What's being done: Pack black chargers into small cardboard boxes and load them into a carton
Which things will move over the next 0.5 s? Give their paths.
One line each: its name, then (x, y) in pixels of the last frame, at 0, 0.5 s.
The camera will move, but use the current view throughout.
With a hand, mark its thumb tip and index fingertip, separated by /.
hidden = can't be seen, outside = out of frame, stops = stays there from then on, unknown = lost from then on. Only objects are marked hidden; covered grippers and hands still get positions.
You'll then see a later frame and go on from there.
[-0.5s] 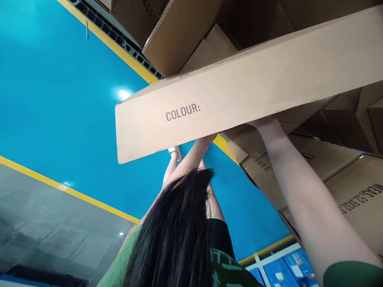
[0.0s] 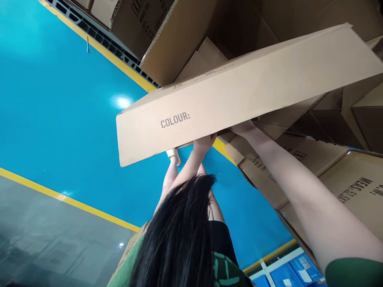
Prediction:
small flat cardboard box: (239, 96) (245, 90)
left hand: (215, 132)/(213, 125) (225, 138)/(220, 129)

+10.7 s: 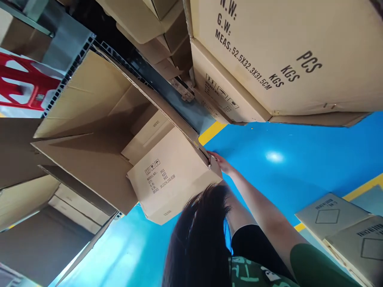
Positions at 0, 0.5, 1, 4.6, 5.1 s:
small flat cardboard box: (171, 175) (172, 173) (175, 165) hidden (181, 159)
right hand: (209, 161)/(205, 152) (212, 154)/(207, 149) (208, 160)/(209, 151) unknown

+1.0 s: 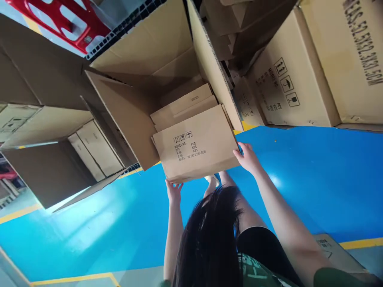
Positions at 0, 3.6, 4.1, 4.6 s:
small flat cardboard box: (196, 145) hidden (204, 142) (199, 144)

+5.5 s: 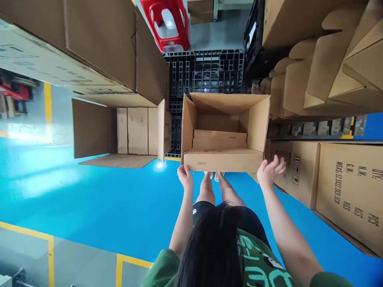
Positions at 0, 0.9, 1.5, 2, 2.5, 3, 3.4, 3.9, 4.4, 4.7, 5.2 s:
small flat cardboard box: (223, 160) (212, 190) (89, 142) (97, 135) (89, 134) (99, 135) (100, 134) (118, 132) (126, 133) (124, 132) (119, 131)
left hand: (185, 165)/(184, 166) (189, 200)/(185, 178) (95, 172)/(83, 158) (108, 159)/(96, 153) (103, 158)/(91, 155) (109, 155)/(99, 154) (109, 156)/(100, 153) (128, 148)/(120, 147) (136, 148)/(133, 147) (129, 148)/(129, 147) (160, 142)/(163, 137)

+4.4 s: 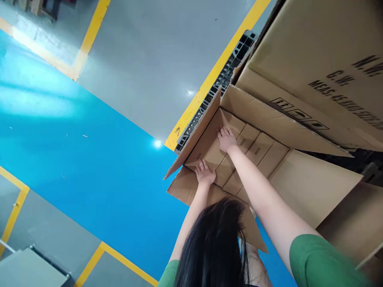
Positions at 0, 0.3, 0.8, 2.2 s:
small flat cardboard box: (347, 223) (347, 223) (347, 223) (336, 213)
left hand: (214, 168)/(203, 160) (206, 165)/(200, 158) (328, 233)/(323, 221) (318, 253)/(317, 236)
right hand: (220, 138)/(217, 129) (227, 175)/(224, 160) outside (316, 213)/(325, 195)

